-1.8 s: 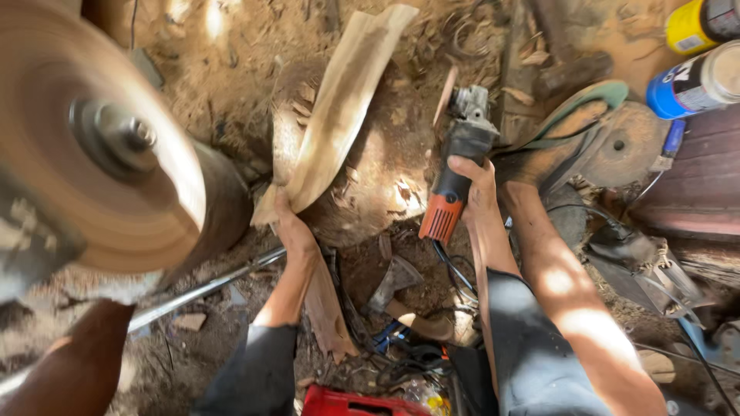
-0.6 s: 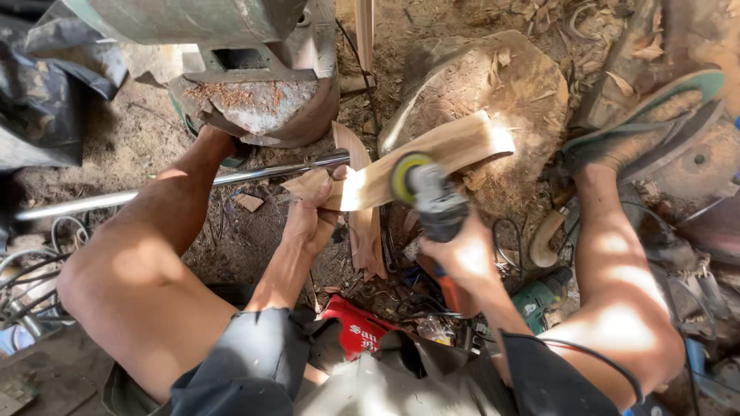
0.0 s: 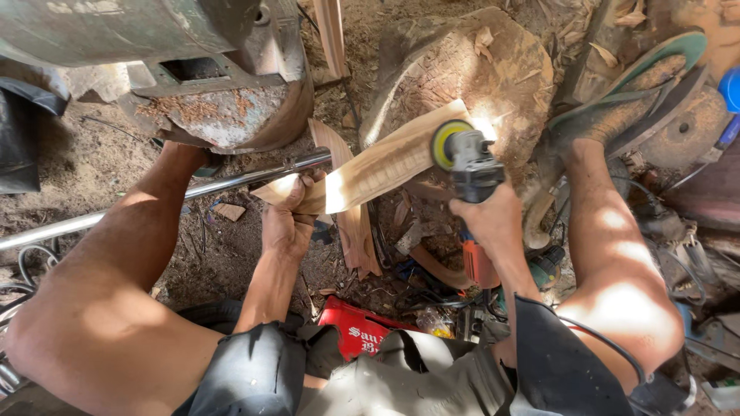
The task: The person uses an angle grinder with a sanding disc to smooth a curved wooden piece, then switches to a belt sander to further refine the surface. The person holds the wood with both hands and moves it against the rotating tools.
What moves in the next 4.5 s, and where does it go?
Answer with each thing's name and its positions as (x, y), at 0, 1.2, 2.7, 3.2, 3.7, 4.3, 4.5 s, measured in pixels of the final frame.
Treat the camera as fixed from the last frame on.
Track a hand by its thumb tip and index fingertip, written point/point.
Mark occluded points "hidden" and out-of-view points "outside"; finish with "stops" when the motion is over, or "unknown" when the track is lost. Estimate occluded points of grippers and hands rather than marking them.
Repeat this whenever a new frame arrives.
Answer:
long curved pale wooden piece: (373, 168) (385, 152) (382, 173) (382, 166) (378, 175) (372, 185) (379, 178)
orange and black angle grinder: (479, 199) (413, 211) (469, 210) (441, 217) (458, 220) (452, 236) (399, 265)
left hand: (296, 183)/(300, 175) (297, 189)/(298, 182) (295, 186)/(300, 184) (296, 185)/(300, 179) (286, 189)/(297, 184) (281, 193)/(307, 183) (279, 194)/(304, 179)
right hand: (453, 207)/(476, 186) (401, 237)/(430, 195) (445, 225)/(470, 199) (428, 243)/(450, 212) (432, 227)/(454, 208) (423, 243)/(436, 229) (379, 277)/(397, 232)

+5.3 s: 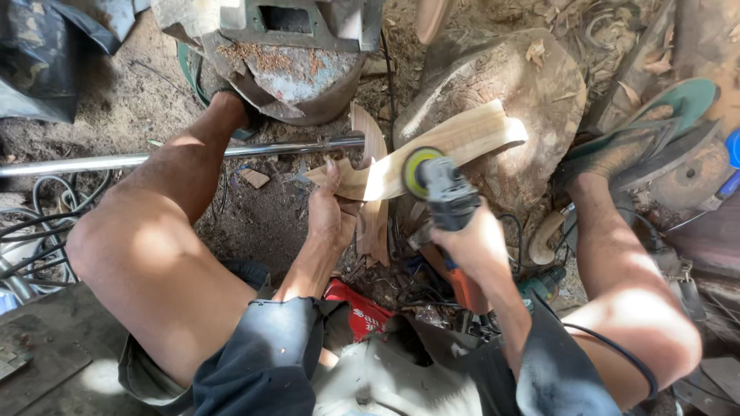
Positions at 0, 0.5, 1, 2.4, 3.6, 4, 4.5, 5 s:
long curved pale wooden piece: (421, 148) (430, 147) (449, 145) (465, 121) (464, 124) (466, 124) stops
orange and black angle grinder: (456, 220) (442, 214) (440, 235) (465, 229) (461, 237) (456, 238) (454, 237) (476, 237)
left hand: (327, 162)/(347, 157) (338, 172)/(359, 170) (348, 152)/(386, 157) (363, 169)/(392, 164) (366, 168)/(401, 158) (370, 167)/(405, 159) (371, 169)/(412, 162) (367, 169)/(404, 157)
right hand: (434, 235)/(454, 210) (424, 236)/(447, 211) (421, 252)/(443, 216) (438, 241)/(458, 215) (434, 247)/(455, 220) (426, 251)/(447, 222) (429, 251)/(458, 218) (447, 247)/(465, 223)

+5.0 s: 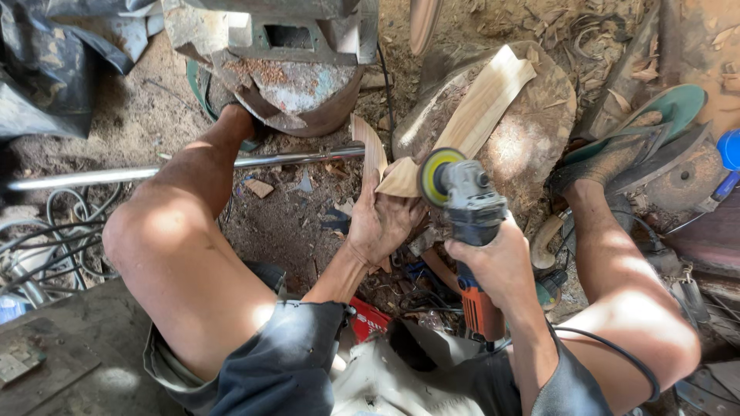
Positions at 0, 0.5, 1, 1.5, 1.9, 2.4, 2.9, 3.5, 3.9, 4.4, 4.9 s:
long curved pale wooden piece: (469, 122) (473, 127) (462, 104) (460, 105) (465, 103) (462, 99) (466, 99) (458, 97) (458, 119) (463, 120) (375, 186)
orange and black angle grinder: (476, 236) (507, 237) (488, 238) (482, 235) (475, 239) (466, 235) (466, 232) (463, 234) (537, 224) (618, 212) (536, 211)
left hand: (371, 171)/(407, 159) (401, 165)/(406, 167) (403, 162)/(418, 160) (406, 164)/(421, 159) (383, 143)/(429, 155) (373, 148)/(425, 156) (373, 152)/(423, 159) (377, 156)/(406, 159) (435, 192)/(430, 182) (458, 133)/(491, 119) (381, 181)/(374, 173)
right hand: (448, 246)/(466, 222) (479, 240)/(489, 213) (464, 248)/(484, 227) (457, 247)/(476, 226) (449, 250)/(470, 220) (443, 246)/(454, 217) (442, 243)/(455, 217) (440, 245)/(454, 216) (522, 215)/(527, 204) (651, 221)/(615, 180) (517, 211)/(524, 198)

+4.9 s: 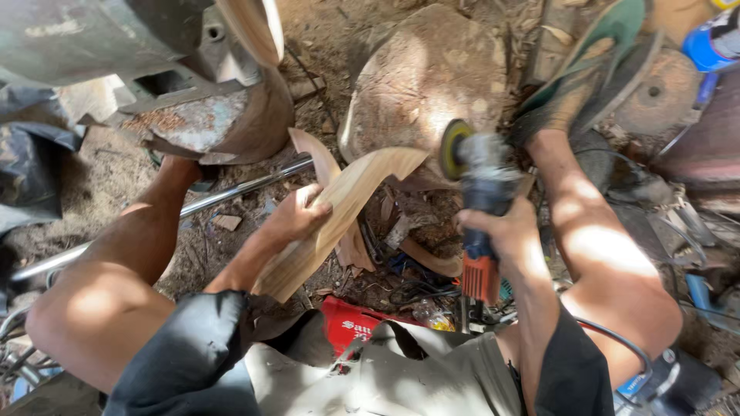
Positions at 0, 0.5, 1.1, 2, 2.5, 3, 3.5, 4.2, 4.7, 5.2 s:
long curved pale wooden piece: (331, 215) (334, 221) (333, 223) (337, 226) (338, 226) (386, 177) (365, 170) (364, 171) (364, 177) (370, 174)
orange and black angle grinder: (486, 213) (408, 221) (413, 205) (397, 210) (411, 208) (462, 218) (426, 239) (376, 255) (368, 251) (371, 249)
left hand: (333, 210)/(329, 201) (328, 212)/(325, 208) (329, 216)/(323, 220) (330, 219)/(323, 218) (333, 222)/(328, 223) (326, 238)/(336, 222) (277, 189)/(288, 180) (268, 201)/(295, 196) (266, 212)/(301, 204) (276, 215)/(306, 210)
right hand: (464, 217)/(474, 200) (393, 239)/(421, 205) (398, 220)/(429, 189) (383, 221)/(410, 191) (397, 222)/(425, 192) (437, 221)/(450, 212) (406, 246)/(416, 229) (359, 274)/(381, 238) (350, 273)/(372, 236) (349, 269)/(373, 231)

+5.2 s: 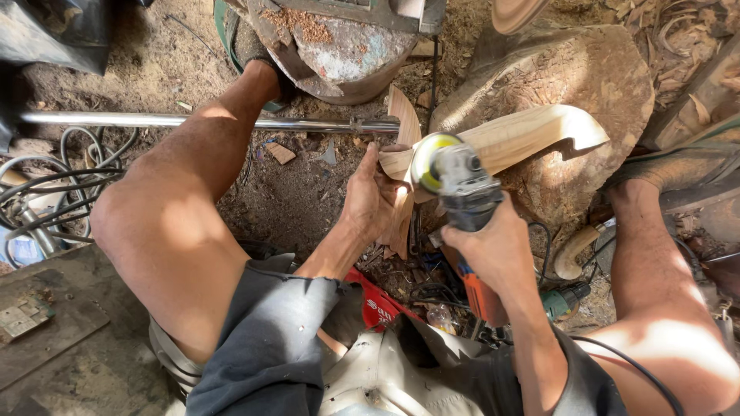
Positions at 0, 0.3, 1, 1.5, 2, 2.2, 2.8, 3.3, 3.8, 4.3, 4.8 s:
orange and black angle grinder: (474, 220) (468, 220) (515, 210) (498, 201) (463, 215) (497, 209) (472, 224) (478, 216) (491, 212) (530, 200) (511, 218)
left hand: (372, 149)/(405, 154) (365, 151)/(404, 155) (385, 155)/(399, 162) (387, 158)/(393, 163) (387, 158)/(394, 166) (387, 158)/(393, 163) (379, 154)/(398, 159) (388, 157)/(406, 164) (379, 155)/(394, 165) (392, 154)/(396, 157) (387, 152)/(390, 158)
right hand: (447, 232)/(478, 202) (436, 233)/(473, 196) (487, 215)/(519, 194) (476, 216)/(510, 190) (448, 231)/(482, 199) (477, 219)/(511, 194) (453, 240)/(486, 210) (452, 231)/(489, 206) (471, 228)/(499, 204) (502, 205)/(530, 181) (483, 223)/(511, 205)

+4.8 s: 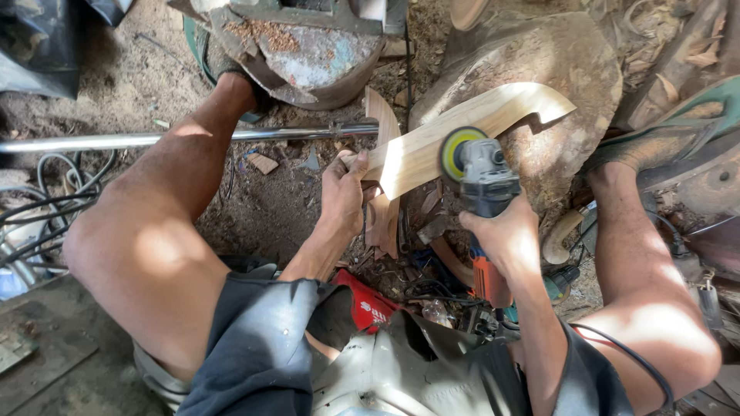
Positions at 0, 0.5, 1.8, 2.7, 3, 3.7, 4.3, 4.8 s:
long curved pale wooden piece: (459, 129) (464, 130) (466, 127) (470, 123) (471, 120) (502, 84) stops
orange and black angle grinder: (489, 208) (497, 222) (466, 229) (471, 211) (456, 205) (623, 182) (706, 190) outside
left hand: (363, 154)/(367, 159) (361, 145)/(372, 147) (372, 139)/(390, 144) (365, 142)/(390, 149) (361, 155)/(379, 158) (437, 187)/(423, 186) (668, 291)/(669, 207) outside
right hand: (462, 216)/(488, 196) (467, 237)/(485, 217) (442, 240)/(467, 208) (441, 223)/(471, 192) (438, 219)/(468, 185) (610, 173)/(615, 160) (736, 177)/(689, 144) outside

